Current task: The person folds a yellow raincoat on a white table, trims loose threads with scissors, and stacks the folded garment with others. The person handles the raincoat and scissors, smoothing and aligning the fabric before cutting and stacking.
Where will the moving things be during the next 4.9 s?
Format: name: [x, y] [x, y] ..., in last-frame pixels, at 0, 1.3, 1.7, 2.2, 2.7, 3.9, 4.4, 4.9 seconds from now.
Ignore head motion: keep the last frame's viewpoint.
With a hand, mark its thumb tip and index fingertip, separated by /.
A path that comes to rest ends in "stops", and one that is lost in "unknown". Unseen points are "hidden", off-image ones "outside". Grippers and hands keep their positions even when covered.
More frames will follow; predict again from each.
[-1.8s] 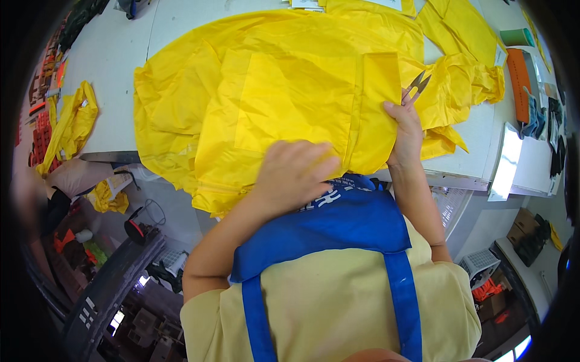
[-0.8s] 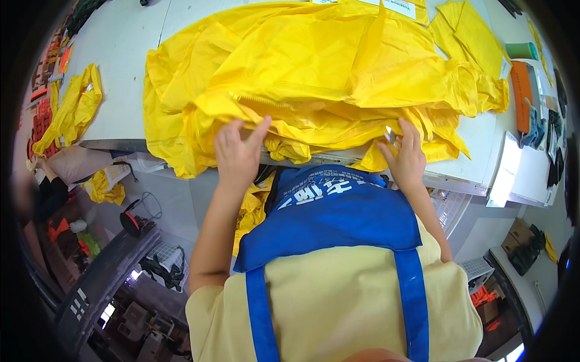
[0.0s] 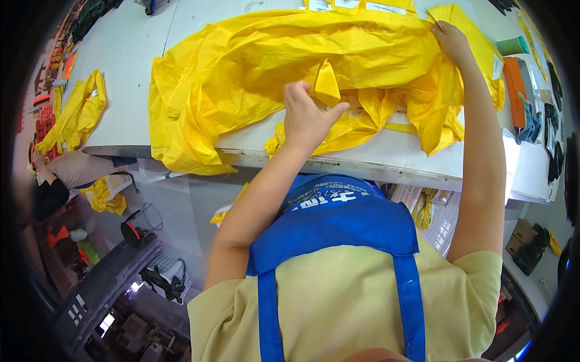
yellow raincoat: [304, 72] [306, 91] [288, 102] [277, 110] [281, 108] [262, 37] [270, 60] [305, 91]
small thread scissors: [435, 23] [413, 53] [438, 162] [392, 180] hidden [525, 102] [473, 136] [473, 136]
left hand: [341, 100]/[312, 85] [290, 55]/[288, 51] [226, 105]/[215, 102] [245, 149]/[259, 151] [263, 142]/[251, 110] unknown
right hand: [433, 27]/[438, 32] [407, 60]/[405, 81] [437, 165]/[431, 162] [399, 172]/[387, 166] [337, 125]/[341, 133] [514, 106]/[508, 114] [372, 138]/[394, 108] [439, 170]/[433, 157]

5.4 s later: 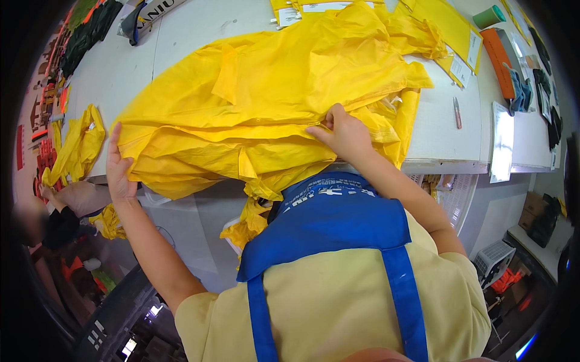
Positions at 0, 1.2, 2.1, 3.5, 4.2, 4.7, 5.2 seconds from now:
yellow raincoat: [267, 109] [276, 85] [288, 106] [317, 95] [333, 87] [341, 86] [345, 87]
small thread scissors: [457, 113] [457, 113] [457, 113] [457, 113] [455, 123] [454, 134] [449, 143]
left hand: [131, 161]/[121, 124] [68, 116]/[69, 80] [114, 144]/[116, 113] [407, 126]/[403, 121] [410, 117]/[409, 115] [413, 149]/[420, 134] [418, 130]/[422, 138]
right hand: [313, 129]/[329, 122] [425, 111]/[431, 105] [385, 131]/[379, 138] [447, 110]/[454, 103] [450, 133]/[445, 132] [435, 145]/[432, 139] [439, 154]/[448, 138]

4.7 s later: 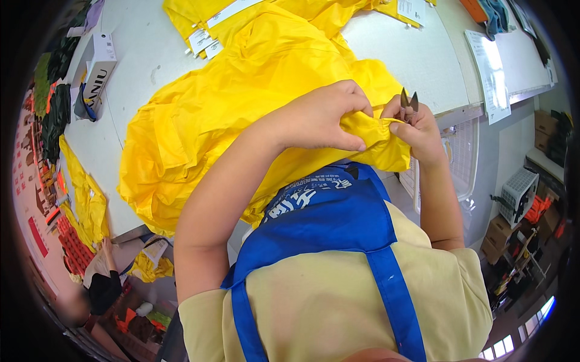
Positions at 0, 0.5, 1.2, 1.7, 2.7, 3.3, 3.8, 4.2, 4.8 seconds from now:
yellow raincoat: [249, 109] [249, 112] [250, 113] [252, 121] [252, 121] [248, 116] [249, 121] [248, 119] [241, 124]
small thread scissors: [409, 106] [394, 130] [403, 112] [420, 83] stops
left hand: [358, 143]/[365, 119] [354, 121]/[366, 126] [349, 116]/[363, 120] [334, 145]/[335, 133] [321, 153]/[314, 146] [353, 120]/[345, 120] [308, 140]/[300, 135] [250, 159]/[245, 155] [261, 140]/[255, 142]
right hand: [389, 126]/[383, 119] [389, 143]/[396, 120] [394, 120]/[399, 106] [398, 94]/[396, 95] [382, 118]/[381, 125] [362, 120]/[357, 111] [376, 102]/[374, 91] [369, 82]/[372, 65] [323, 114]/[327, 109]

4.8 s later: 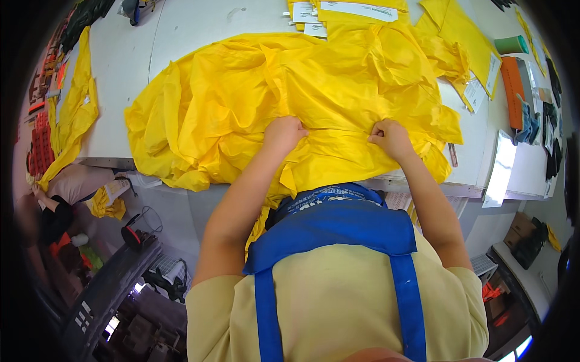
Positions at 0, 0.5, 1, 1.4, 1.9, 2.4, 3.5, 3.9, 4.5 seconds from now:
yellow raincoat: [295, 109] [290, 107] [288, 108] [290, 106] [276, 119] [235, 128] [226, 120] [227, 113] [214, 121]
left hand: [306, 134]/[298, 132] [308, 128]/[298, 127] [309, 131]/[302, 129] [312, 127]/[302, 128] [259, 150]/[253, 140] [204, 176]/[202, 173] [192, 157]/[195, 164] [195, 158]/[198, 158] [188, 149]/[190, 148]
right hand: [372, 140]/[376, 137] [371, 139]/[377, 137] [372, 139]/[377, 137] [372, 141]/[377, 138] [373, 140]/[379, 136] [257, 159]/[254, 150] [243, 138]/[245, 134] [245, 134]/[248, 126] [208, 186]/[207, 183]

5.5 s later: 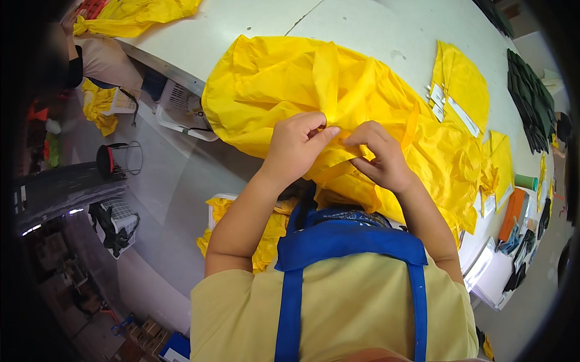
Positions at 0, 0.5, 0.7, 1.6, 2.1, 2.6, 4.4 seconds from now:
yellow raincoat: [340, 127] [341, 128] [343, 128] [398, 136] [359, 150] [334, 156] hidden
left hand: [330, 131]/[325, 133] [337, 142]/[328, 147] [341, 153]/[326, 150] [310, 84]/[306, 82] [234, 90]/[226, 81] [205, 139]/[200, 132] unknown
right hand: [353, 158]/[347, 144] [350, 148]/[356, 144] [348, 152]/[352, 148] [513, 175]/[511, 167] [491, 214]/[490, 213] [485, 216]/[484, 214] [546, 233]/[548, 234]

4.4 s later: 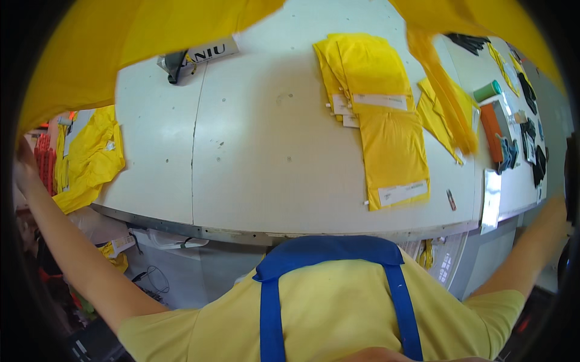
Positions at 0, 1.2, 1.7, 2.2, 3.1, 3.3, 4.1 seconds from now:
yellow raincoat: [163, 27] [357, 138] [357, 132] [363, 141] [333, 148] [336, 146] [334, 143]
right hand: [535, 135]/[537, 133] [394, 208]/[393, 191] [442, 124]/[442, 123] [451, 180]/[454, 168] [386, 156]/[367, 174] [388, 148]/[371, 161] [364, 204]/[362, 193]

